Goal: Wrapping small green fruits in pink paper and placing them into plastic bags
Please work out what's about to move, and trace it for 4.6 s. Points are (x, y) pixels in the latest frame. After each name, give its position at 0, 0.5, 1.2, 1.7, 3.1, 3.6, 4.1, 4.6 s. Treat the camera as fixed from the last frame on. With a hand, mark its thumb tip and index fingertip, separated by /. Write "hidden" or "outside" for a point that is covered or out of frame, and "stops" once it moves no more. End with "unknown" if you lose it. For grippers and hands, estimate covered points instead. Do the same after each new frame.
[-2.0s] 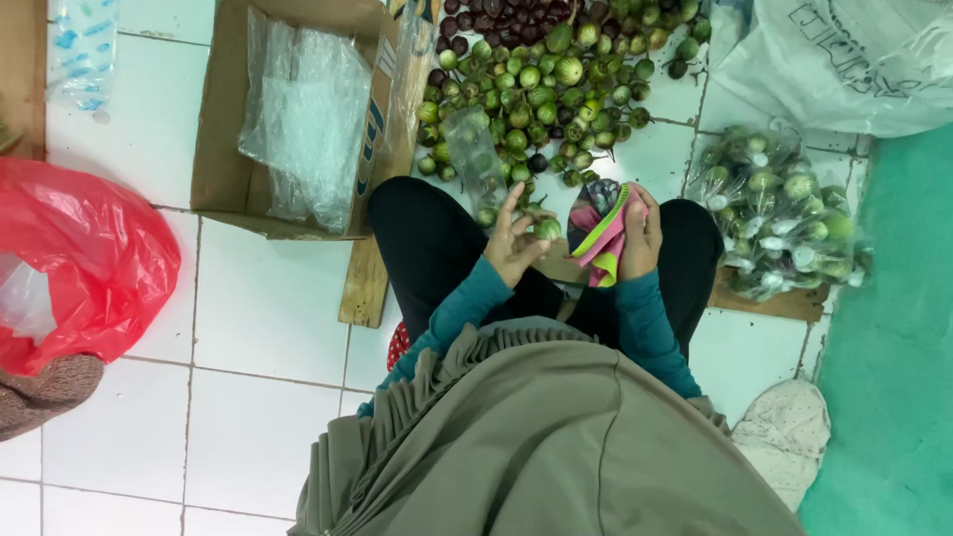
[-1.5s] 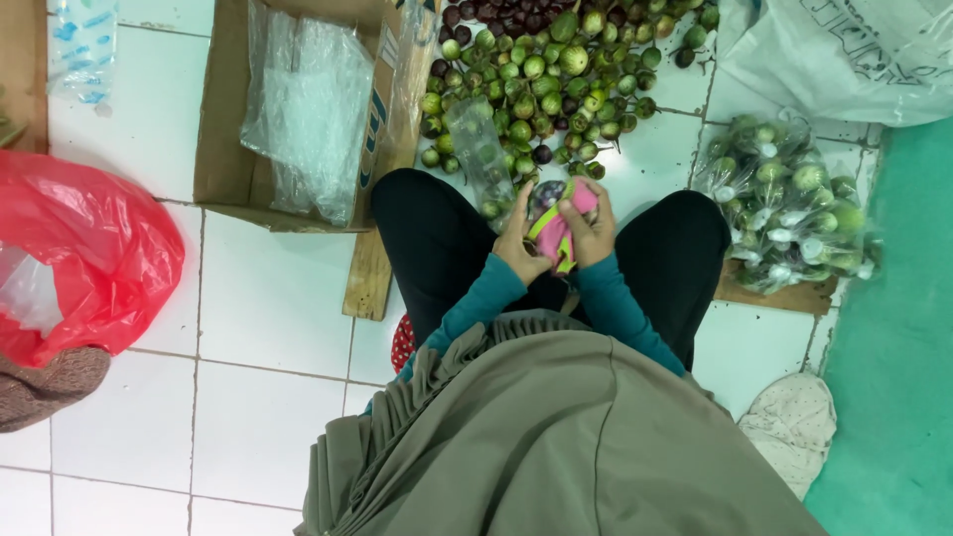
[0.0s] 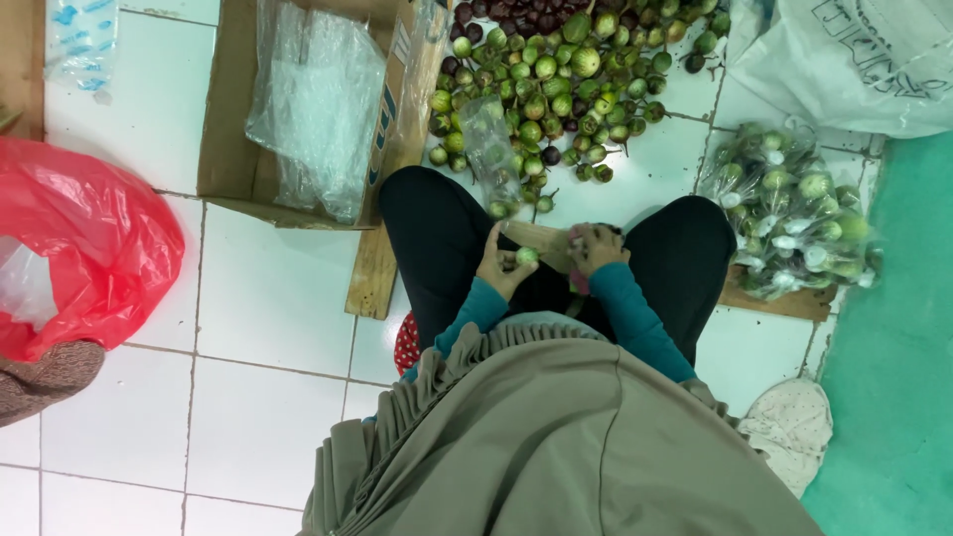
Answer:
pink patterned cloth with yellow-green trim: (584, 256) (586, 291) stops
small round green fruit: (526, 258) (529, 222) (558, 226) (545, 178) hidden hidden hidden hidden
narrow clear plastic bag: (491, 152) (491, 152) (503, 171) (518, 181) (525, 199) (553, 184) (575, 202) (577, 228)
left hand: (531, 260)/(495, 224) (533, 223)/(506, 200) (484, 126)/(470, 117) (535, 201)/(523, 201) (518, 203)/(516, 199) (540, 198)/(496, 132) (625, 222)/(610, 174) (594, 254)/(598, 233)
right hand: (573, 249)/(578, 231) (543, 227)/(535, 211) (575, 217)/(571, 214) (568, 176)/(560, 167) (534, 202)/(536, 198) (554, 188)/(548, 185) (556, 194)/(545, 184) (557, 254)/(567, 197)

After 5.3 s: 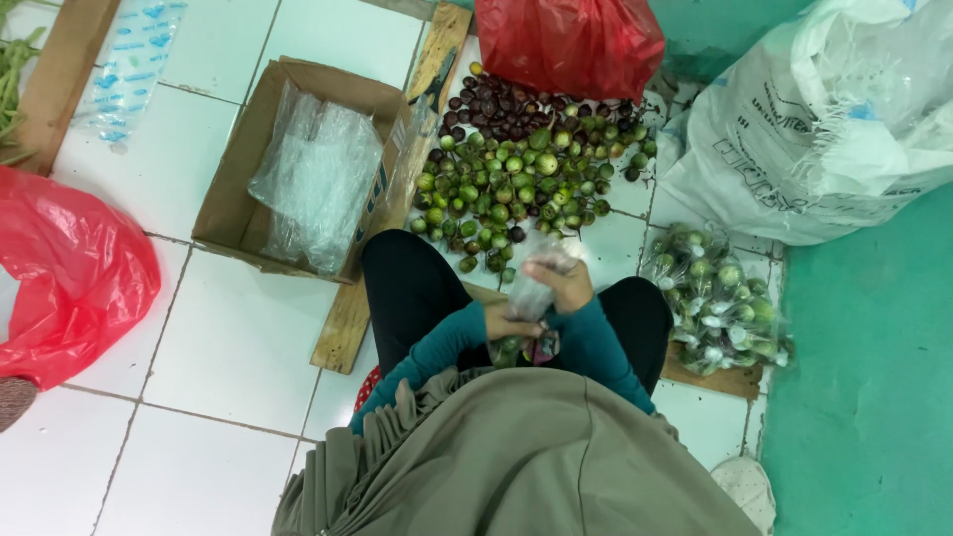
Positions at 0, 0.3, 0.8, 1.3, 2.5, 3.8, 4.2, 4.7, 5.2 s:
narrow clear plastic bag: (527, 298) (515, 289) (502, 286) (513, 295) (516, 304) (505, 337) (507, 304) (501, 298) (499, 299)
left hand: (543, 333)/(541, 340) (522, 324)/(521, 337) (514, 316)/(513, 332) (522, 322)/(528, 334) (520, 312)/(515, 338) (512, 336)/(512, 333) (511, 288)/(511, 275) (495, 289)/(496, 282) (508, 295)/(500, 291)
right hand: (523, 265)/(529, 256) (576, 237)/(558, 234) (540, 313)/(542, 307) (494, 313)/(485, 306) (525, 301)/(521, 300) (524, 326)/(522, 336) (516, 284)/(507, 285) (502, 299)/(503, 287) (509, 294)/(504, 289)

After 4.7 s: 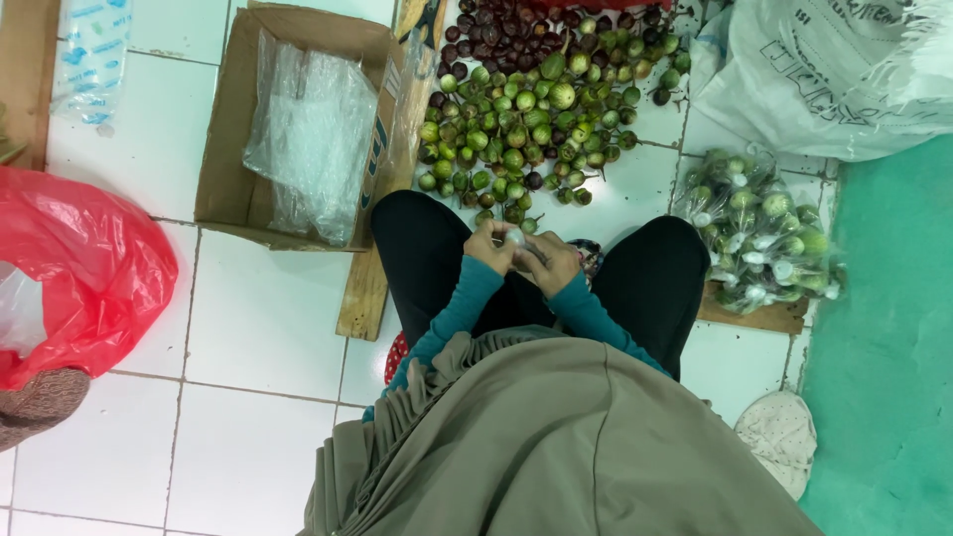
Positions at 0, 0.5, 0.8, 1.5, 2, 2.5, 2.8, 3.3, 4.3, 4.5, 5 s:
narrow clear plastic bag: (517, 246) (514, 249) (513, 260) (516, 249) (533, 244) (622, 251) (721, 276) (712, 293) hidden hidden hidden
left hand: (509, 236)/(510, 229) (523, 244)/(514, 241) (512, 235)/(504, 238) (508, 242)/(513, 233) (527, 264)/(528, 226) (609, 269)/(640, 230) (689, 298)/(729, 269) (677, 309)/(700, 289) (561, 239)/(563, 217) (467, 205)/(470, 188) (418, 193)/(401, 178)
right hand: (517, 248)/(517, 234) (524, 242)/(519, 237) (525, 237)/(517, 233) (519, 242)/(518, 227) (536, 230)/(531, 227) (641, 237)/(638, 226) (744, 276)/(743, 259) (742, 290)/(751, 274) (592, 223)/(591, 206) (501, 203)/(494, 187) (423, 178)/(401, 166)

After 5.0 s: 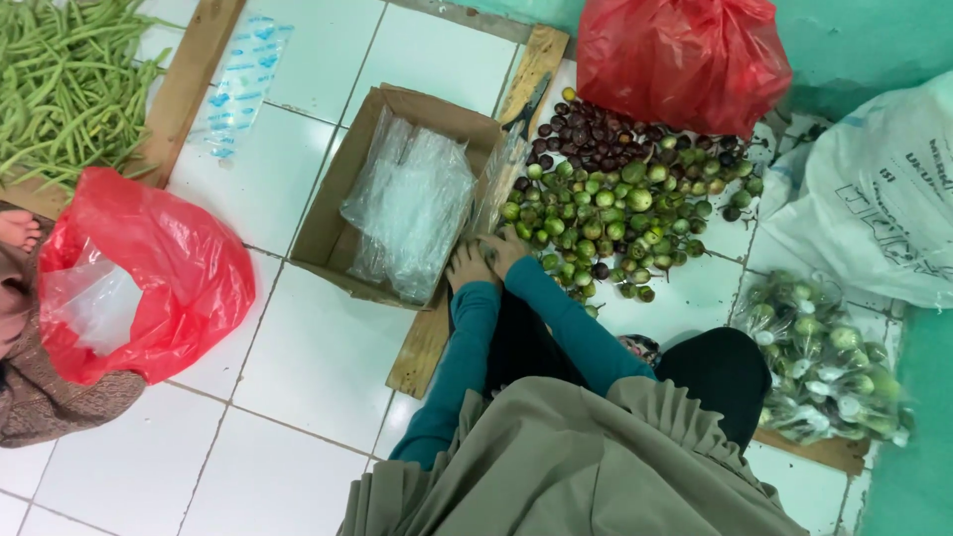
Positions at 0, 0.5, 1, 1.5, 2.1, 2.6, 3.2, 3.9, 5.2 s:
pink patterned cloth with yellow-green trim: (637, 351) (637, 351) (637, 351) (637, 351) (637, 351) (637, 351) (637, 351) (613, 367) (611, 372)
narrow clear plastic bag: (499, 182) (501, 183) (542, 221) (526, 245) stops
small round green fruit: hidden hidden hidden hidden (564, 168) (621, 289) (605, 329) (561, 308) hidden
left hand: (488, 258)/(474, 242) (495, 258)/(483, 243) (490, 257)/(474, 226) (491, 262)/(490, 255) (493, 258)/(493, 253) (486, 253)/(486, 252) (618, 351)/(605, 319) (579, 309)/(558, 297) (594, 353)/(591, 330)
right hand: (497, 245)/(478, 231) (497, 232)/(483, 211) (539, 271)/(533, 268) (562, 221)/(544, 214) (567, 182)/(562, 181) (633, 283)/(628, 286) (617, 319)/(609, 321) (604, 353)/(612, 331) (591, 355)/(607, 326)

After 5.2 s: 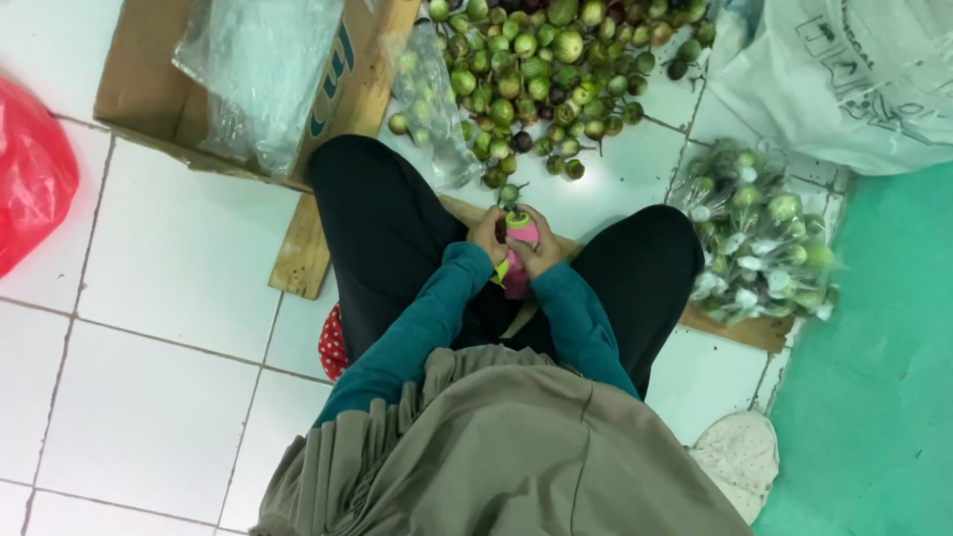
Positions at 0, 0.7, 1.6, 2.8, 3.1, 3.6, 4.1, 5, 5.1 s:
pink patterned cloth with yellow-green trim: (517, 250) (519, 246) (503, 245) (517, 244) (543, 231) (541, 230) (524, 240) (534, 227) (525, 232)
left hand: (515, 243)/(511, 217) (526, 247)/(514, 224) (506, 242)/(497, 225) (516, 241)/(514, 217) (507, 235)/(498, 211) (514, 242)/(501, 216) (512, 243)/(502, 221) (507, 244)/(482, 191) (504, 210)/(496, 199)
right hand: (499, 237)/(516, 201) (513, 219)/(519, 205) (498, 230)/(510, 204) (518, 230)/(530, 204) (547, 213)/(566, 201) (550, 211)/(564, 205) (525, 221)/(541, 203) (534, 221)/(550, 203) (517, 215)/(552, 203)

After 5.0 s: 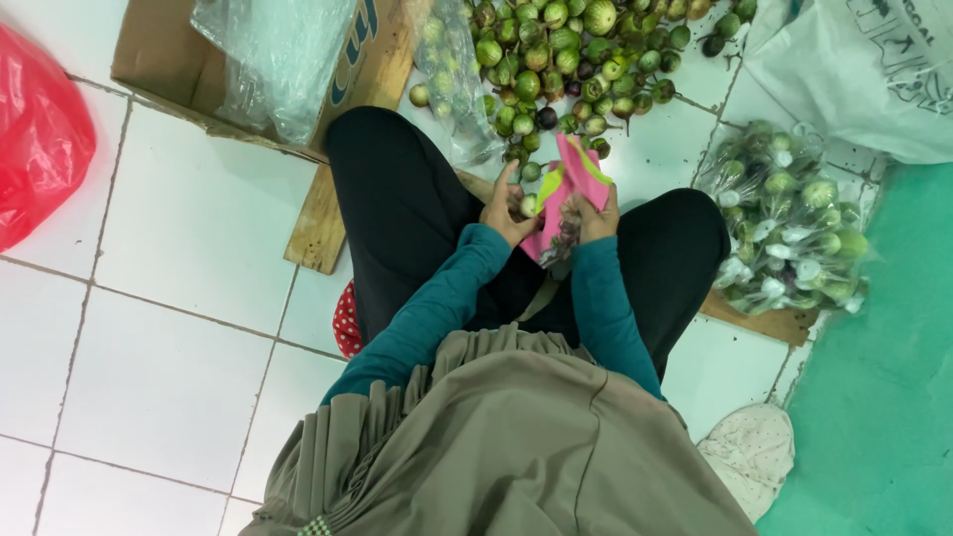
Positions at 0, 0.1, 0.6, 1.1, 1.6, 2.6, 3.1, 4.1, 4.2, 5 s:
pink patterned cloth with yellow-green trim: (566, 201) (556, 206) (573, 195) (565, 194) (543, 214) (524, 235) (546, 238) (555, 237) stops
narrow clear plastic bag: (454, 83) (454, 83) (454, 83) (454, 83) (454, 83) (454, 83) (454, 83) (459, 88) (460, 84) (533, 172)
small round green fruit: (529, 205) (529, 205) (530, 201) (533, 192) (504, 169) (517, 184) (523, 191) (537, 209) (539, 204) (607, 184)
left hand: (538, 218)/(514, 162) (537, 181)/(528, 171) (538, 208)/(522, 160) (542, 195)/(544, 185) (498, 165)/(504, 161) (534, 200)/(540, 200) (535, 191)/(524, 178) (415, 53)/(417, 74) (422, 55)/(417, 67) (507, 191)/(498, 186)
right hand: (567, 195)/(584, 176) (550, 187)/(584, 178) (587, 185)/(604, 172) (572, 206)/(594, 173) (581, 192)/(605, 184) (517, 213)/(527, 189) (572, 192)/(571, 194) (548, 190)/(549, 205) (550, 187)/(551, 202) (640, 177)/(630, 195)

